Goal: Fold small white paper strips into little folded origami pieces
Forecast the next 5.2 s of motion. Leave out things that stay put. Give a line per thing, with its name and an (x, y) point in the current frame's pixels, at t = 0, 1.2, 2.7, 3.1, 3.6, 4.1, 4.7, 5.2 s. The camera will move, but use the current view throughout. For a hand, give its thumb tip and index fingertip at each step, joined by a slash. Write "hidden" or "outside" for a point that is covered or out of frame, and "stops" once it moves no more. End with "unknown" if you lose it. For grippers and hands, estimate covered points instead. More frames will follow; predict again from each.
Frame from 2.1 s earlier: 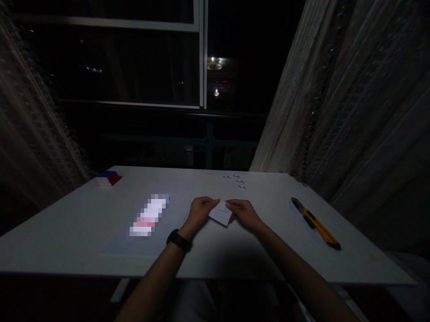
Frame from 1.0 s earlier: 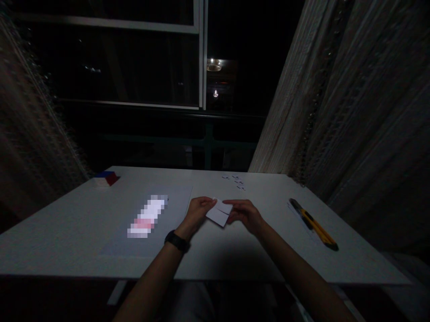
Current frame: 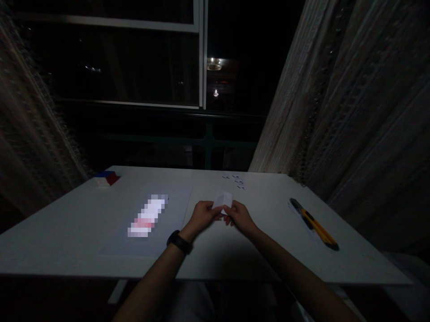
folded white paper square: (223, 203) (223, 207) (219, 205) (217, 208) (217, 209) (218, 213) (218, 215) (221, 211)
right hand: (223, 206)/(225, 209) (230, 200)/(234, 205) (221, 216)/(224, 202) (220, 218)/(222, 204) (219, 220)/(221, 207) (216, 224)/(217, 210) (217, 224)/(218, 212) (223, 213)/(226, 202)

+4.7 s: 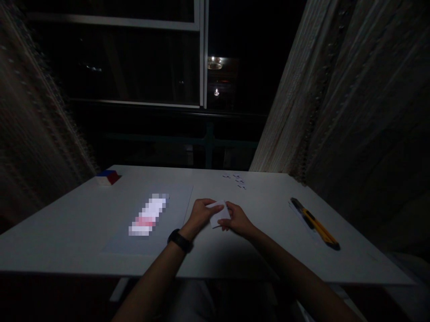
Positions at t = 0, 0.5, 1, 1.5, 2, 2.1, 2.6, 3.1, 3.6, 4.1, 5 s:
folded white paper square: (219, 214) (221, 210) (220, 207) (218, 210) (218, 210) (218, 210) (218, 209) (215, 202) (221, 214) (225, 204) (226, 202)
right hand: (218, 223)/(219, 211) (224, 212)/(227, 201) (225, 202)/(225, 212) (224, 206)/(227, 216) (224, 205)/(227, 215) (224, 206)/(227, 215) (224, 207)/(227, 214) (221, 208)/(221, 213) (223, 209)/(222, 204) (227, 203)/(231, 195) (226, 204)/(232, 195)

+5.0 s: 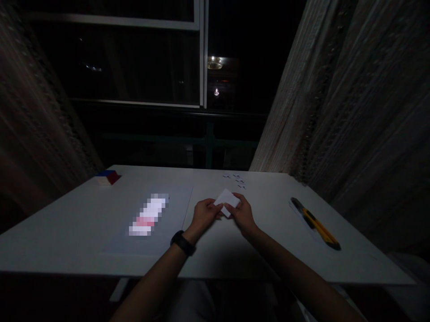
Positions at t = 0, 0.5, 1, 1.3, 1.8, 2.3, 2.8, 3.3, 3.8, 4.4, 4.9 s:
left hand: (224, 206)/(221, 206) (226, 211)/(222, 208) (228, 205)/(224, 207) (224, 197)/(223, 204) (224, 198)/(222, 208) (223, 198)/(221, 209) (224, 199)/(221, 210) (222, 200)/(220, 209) (221, 199)/(218, 209) stops
right hand: (226, 204)/(232, 196) (227, 204)/(230, 198) (230, 198)/(232, 195) (228, 193)/(231, 190) (228, 195)/(230, 192) (228, 194)/(230, 193) (228, 195)/(230, 194) (228, 196)/(229, 195) (225, 199)/(228, 195) (227, 197)/(230, 194) (221, 201)/(224, 207)

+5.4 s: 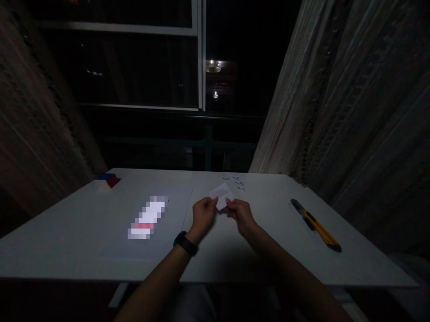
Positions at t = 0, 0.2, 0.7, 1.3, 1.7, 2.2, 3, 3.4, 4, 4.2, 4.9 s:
folded white paper square: (222, 196) (222, 196) (222, 195) (224, 196) (223, 196) (221, 196) (227, 198) (224, 217) (224, 210) (223, 210) (220, 208)
left hand: (217, 199)/(216, 210) (217, 199)/(216, 209) (217, 199)/(216, 209) (218, 199)/(217, 208) (218, 199)/(217, 210) (217, 199)/(217, 210) (223, 204)/(224, 209) (221, 204)/(219, 207) (222, 204)/(220, 208) (221, 202)/(219, 206) (217, 199)/(216, 206)
right hand: (225, 200)/(227, 206) (224, 200)/(226, 206) (218, 205)/(221, 212) (222, 204)/(225, 210) (226, 201)/(231, 207) (232, 195)/(230, 201) (233, 194)/(233, 201) (223, 209)/(224, 205) (227, 202)/(228, 201) (228, 199)/(231, 204) (226, 205)/(230, 214)

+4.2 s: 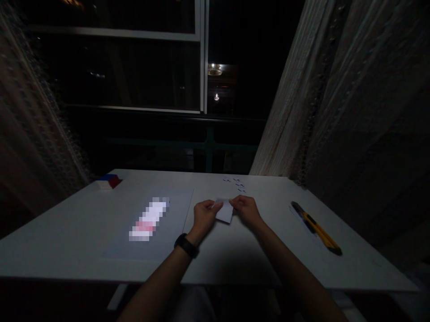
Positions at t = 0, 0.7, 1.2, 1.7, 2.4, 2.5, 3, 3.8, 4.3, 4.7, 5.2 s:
left hand: (222, 204)/(220, 208) (218, 200)/(217, 208) (219, 199)/(217, 207) (217, 198)/(214, 208) (215, 198)/(214, 198) (214, 198)/(213, 196) (222, 205)/(215, 194) (218, 200)/(216, 197) (215, 199)/(215, 195) (215, 199)/(216, 197) (216, 199)/(218, 208)
right hand: (230, 200)/(232, 206) (227, 207)/(232, 215) (227, 203)/(229, 211) (228, 203)/(228, 208) (229, 205)/(228, 203) (228, 209)/(225, 203) (227, 212)/(225, 201) (229, 206)/(228, 199) (230, 204)/(229, 199) (227, 207)/(226, 202) (226, 206)/(224, 196)

